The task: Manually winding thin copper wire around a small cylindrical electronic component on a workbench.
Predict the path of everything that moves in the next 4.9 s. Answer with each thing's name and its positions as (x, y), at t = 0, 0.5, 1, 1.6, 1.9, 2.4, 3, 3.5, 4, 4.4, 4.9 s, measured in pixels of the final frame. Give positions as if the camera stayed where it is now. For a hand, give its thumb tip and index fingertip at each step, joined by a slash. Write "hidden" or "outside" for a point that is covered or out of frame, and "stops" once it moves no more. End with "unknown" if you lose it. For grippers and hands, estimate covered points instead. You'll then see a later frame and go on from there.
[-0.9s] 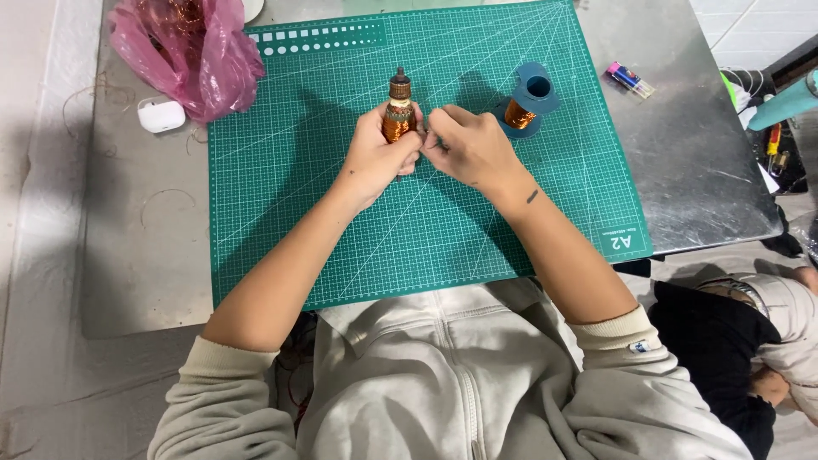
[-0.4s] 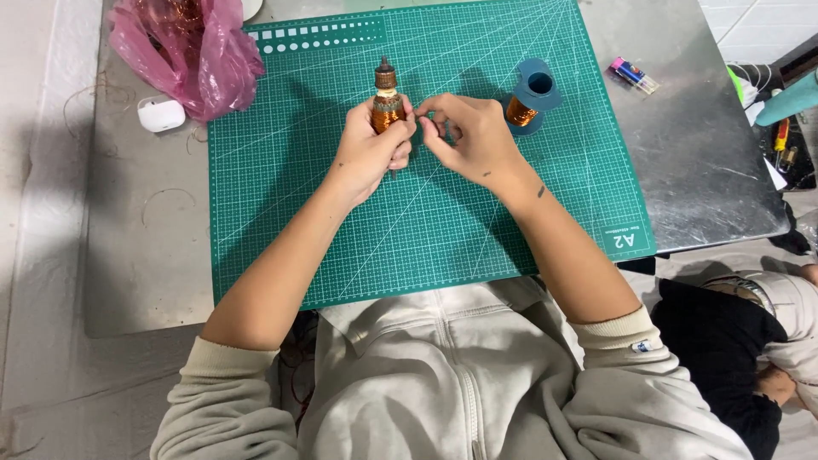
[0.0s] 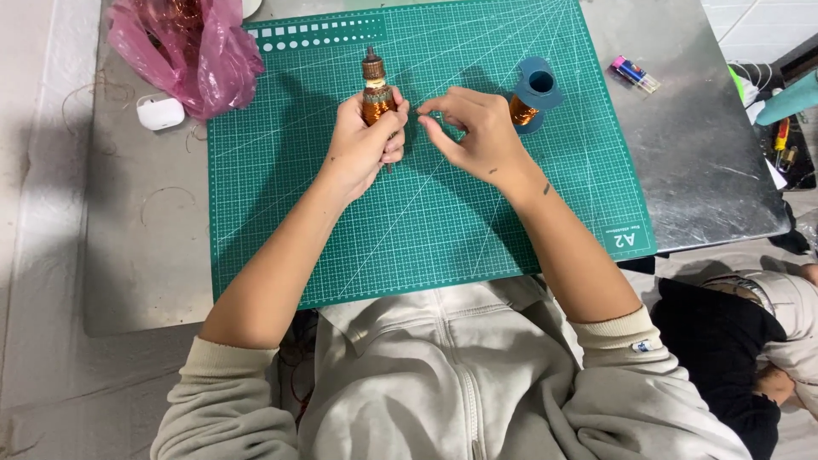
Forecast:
copper-wound motor armature: (377, 95) (378, 99) (380, 103) (383, 107) (393, 120) (400, 125) (374, 100) (382, 108) (394, 115) (376, 98) (356, 82)
left hand: (406, 117)/(404, 104) (410, 122)/(410, 112) (414, 124)/(414, 122) (408, 129)/(408, 129) (404, 143)/(404, 145) (415, 147)/(411, 151) (393, 113)/(386, 119) (407, 120)/(400, 123) (413, 131)/(407, 130) (401, 113)/(399, 111) (384, 82)/(372, 88)
right hand: (430, 114)/(419, 112) (435, 105)/(419, 103) (430, 111)/(421, 113) (425, 130)/(422, 131) (425, 126)/(422, 127) (428, 120)/(425, 125) (447, 113)/(441, 117) (420, 131)/(420, 109) (426, 146)/(413, 108) (440, 141)/(424, 99) (452, 146)/(421, 104)

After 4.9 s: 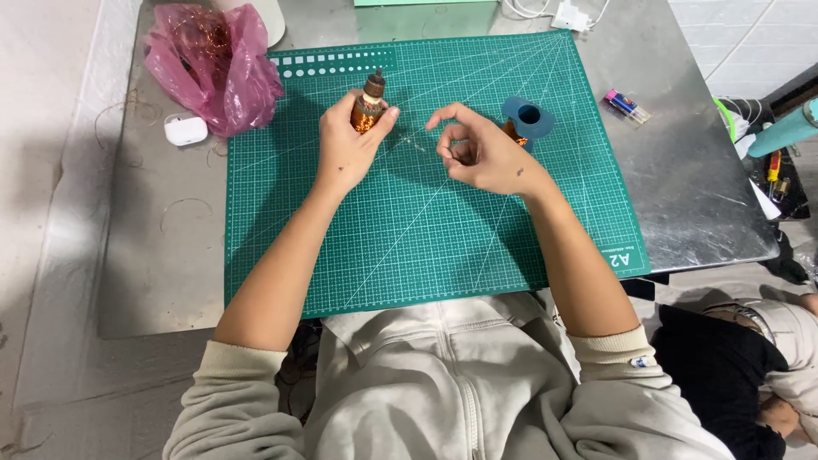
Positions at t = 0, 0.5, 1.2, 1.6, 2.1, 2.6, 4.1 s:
copper-wound motor armature: (368, 107) (414, 135) (398, 122) (397, 124) (399, 126) (403, 128) (393, 120)
left hand: (394, 108)/(382, 113) (439, 150)/(419, 144) (419, 125)/(408, 130) (420, 129)/(406, 134) (421, 132)/(406, 134) (424, 135)/(409, 133) (408, 126)/(404, 127)
right hand: (455, 166)/(428, 128) (418, 166)/(408, 111) (424, 157)/(416, 99) (422, 157)/(417, 99) (447, 121)/(429, 103) (426, 152)/(417, 113) (422, 149)/(412, 134)

